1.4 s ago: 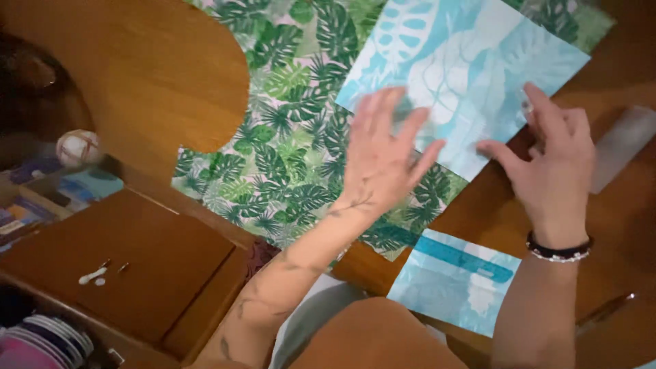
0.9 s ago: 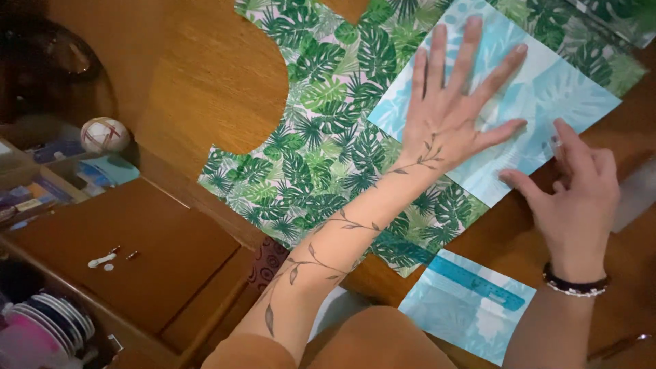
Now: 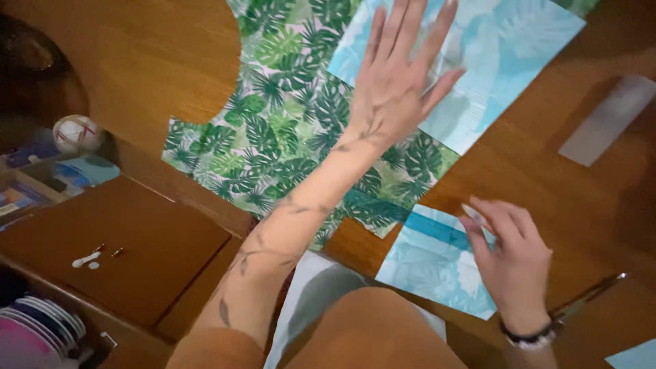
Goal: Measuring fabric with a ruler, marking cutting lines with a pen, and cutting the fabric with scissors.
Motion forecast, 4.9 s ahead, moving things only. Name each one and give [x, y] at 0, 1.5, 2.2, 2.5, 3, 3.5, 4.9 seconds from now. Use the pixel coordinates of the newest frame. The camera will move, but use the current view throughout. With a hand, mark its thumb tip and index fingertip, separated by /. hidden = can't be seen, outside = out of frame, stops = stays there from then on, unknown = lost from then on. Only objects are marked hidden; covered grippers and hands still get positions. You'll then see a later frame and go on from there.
translucent blue ruler: [415, 222] outside outside outside outside outside outside
orange pen with clear cap: [478, 217] [645, 62] [614, 38] [618, 40] [620, 39] outside [594, 40]
left hand: [468, 63]/[451, 4] outside outside outside outside outside outside
right hand: [465, 219]/[473, 201] [607, 93]/[599, 88] [575, 60]/[612, 35] [581, 62]/[613, 36] [581, 65]/[618, 32] [563, 5]/outside [580, 47]/[597, 19]

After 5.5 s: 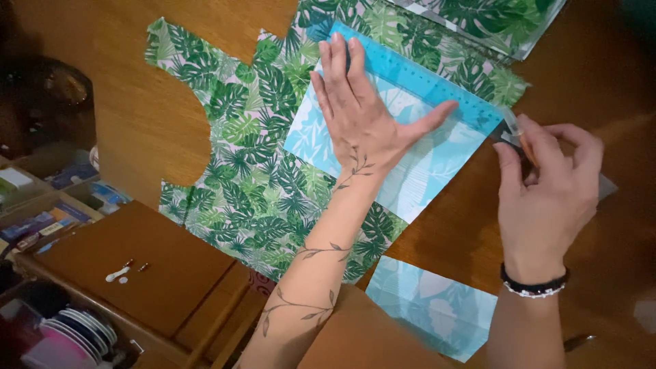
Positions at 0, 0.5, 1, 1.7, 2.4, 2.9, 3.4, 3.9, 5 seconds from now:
orange pen with clear cap: [521, 140] [521, 140] [520, 140] [459, 141] [466, 146] [472, 144] [610, 134] [567, 158] [449, 61]
left hand: [455, 104]/[353, 39] [457, 104]/[354, 40] [457, 103]/[355, 39] [441, 98]/[358, 39] [401, 82]/[417, 77] [419, 164]/[440, 106] [423, 180]/[448, 104] [420, 179]/[447, 105] [414, 186]/[441, 114]
right hand: [505, 142]/[522, 122] [509, 140]/[522, 121] [509, 142]/[521, 120] [478, 157]/[472, 117] [476, 159]/[468, 123] [480, 149]/[471, 121] [597, 122]/[575, 114] [519, 123]/[525, 136] [416, 56]/[418, 64]

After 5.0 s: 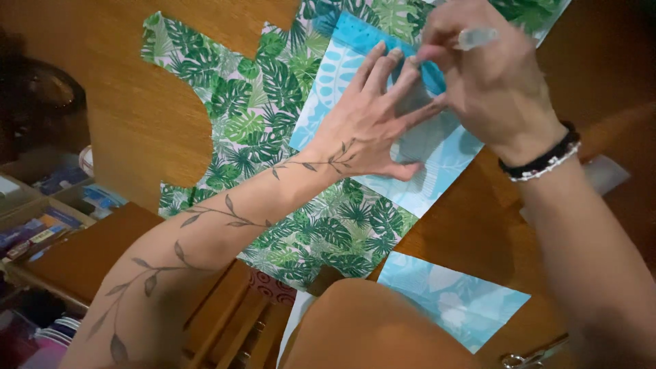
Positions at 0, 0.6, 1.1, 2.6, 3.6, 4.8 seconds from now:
translucent blue ruler: [422, 70] [431, 77] [392, 51] [416, 71] [432, 69] [413, 56]
orange pen with clear cap: [466, 40] [583, 102] [405, 4] [449, 107] [428, 112] [465, 22]
left hand: [425, 174]/[452, 98] [431, 168]/[455, 89] [416, 172]/[435, 105] [353, 46]/[357, 40] [357, 45]/[368, 30] [356, 39]/[366, 24]
right hand: [431, 36]/[434, 45] [520, 96]/[537, 110] [375, 21]/[406, 6] [470, 116]/[445, 79] [444, 95]/[448, 69] [408, 12]/[418, 39]

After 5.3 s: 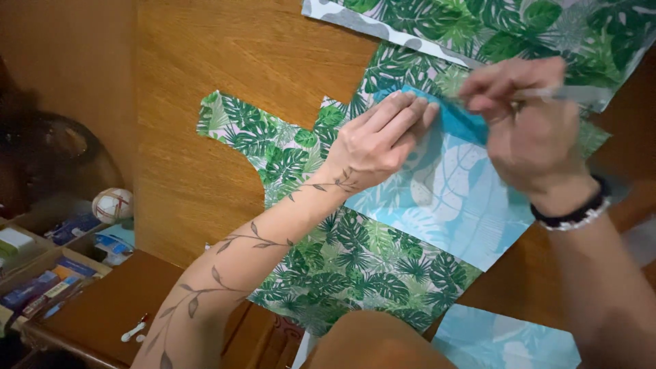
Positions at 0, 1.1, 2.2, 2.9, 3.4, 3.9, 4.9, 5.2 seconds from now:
large light blue patterned fabric piece: [446, 182] [446, 182] [446, 182] [443, 177] [489, 247] outside outside outside
translucent blue ruler: [477, 131] [449, 117] [503, 164] outside outside outside stops
orange pen with clear cap: [528, 95] [492, 67] [555, 193] outside outside outside [608, 368] outside
left hand: [430, 116]/[435, 106] [421, 122]/[431, 108] [431, 178]/[437, 177] [389, 178]/[357, 149] [395, 227]/[390, 219] outside [452, 344]/[429, 324] [474, 364]/[450, 346]
right hand: [473, 91]/[489, 98] [436, 71]/[458, 68] [558, 209]/[563, 185] outside outside outside outside outside

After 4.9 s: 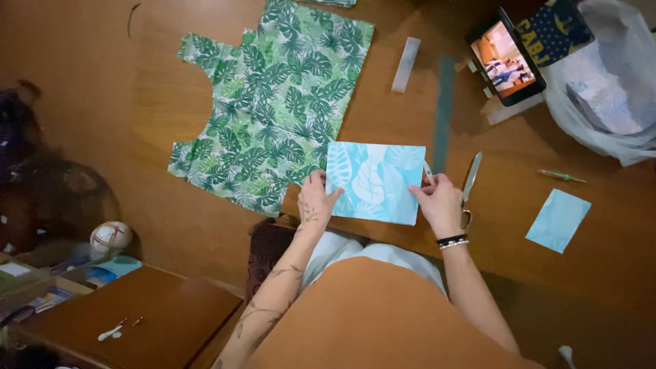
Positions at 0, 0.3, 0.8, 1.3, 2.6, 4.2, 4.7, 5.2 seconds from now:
large light blue patterned fabric piece: [375, 182] [383, 185] [608, 249] [650, 255] [628, 260] stops
orange pen with clear cap: [429, 174] [436, 192] outside outside [465, 203] hidden [496, 177] [496, 177]
left hand: [340, 189]/[323, 176] [354, 197]/[341, 195] [392, 197]/[390, 190] [383, 204]/[382, 197] [432, 193]/[430, 209] outside [302, 143]/[301, 124] [320, 155]/[307, 129]
right hand: [410, 187]/[425, 185] [417, 194]/[432, 199] outside [628, 265]/outside [466, 205]/[463, 203] [470, 174]/[473, 166] [457, 206]/[468, 209] [459, 226]/[471, 223]

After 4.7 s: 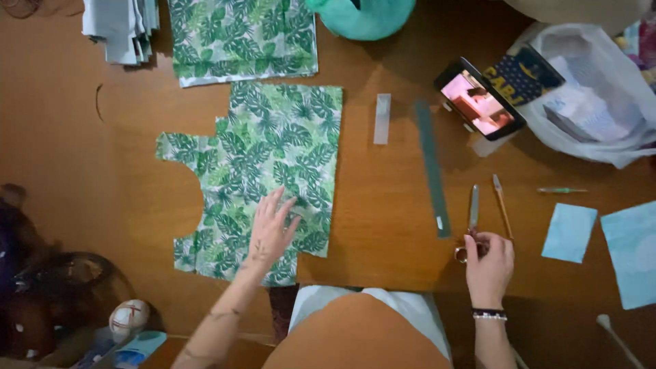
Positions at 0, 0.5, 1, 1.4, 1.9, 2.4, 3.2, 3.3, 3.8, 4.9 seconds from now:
metal scissors: [473, 223] [473, 227] [470, 229] [355, 271] [342, 257] [344, 255] [333, 254] [330, 254] [324, 253] [309, 247]
green leaf-print fabric cutout: [264, 179] [264, 179] [264, 179] [264, 179] [272, 222] [281, 225] [282, 224] [282, 225] [279, 226] [282, 220]
left hand: [300, 215]/[294, 196] [319, 219]/[301, 198] [250, 250]/[230, 240] [260, 281]/[243, 275] [268, 278]/[248, 278] [275, 277]/[254, 277] [274, 277]/[254, 277] [273, 277]/[254, 277] [269, 279]/[248, 279] [277, 286]/[271, 279]
right hand: [467, 239]/[478, 239] [472, 252]/[483, 247] [461, 248]/[480, 244] [369, 293]/[378, 280] [351, 282]/[363, 268] [348, 278]/[359, 265] [337, 277]/[346, 266] [334, 277]/[343, 265] [332, 278]/[340, 268] [314, 273]/[324, 262]

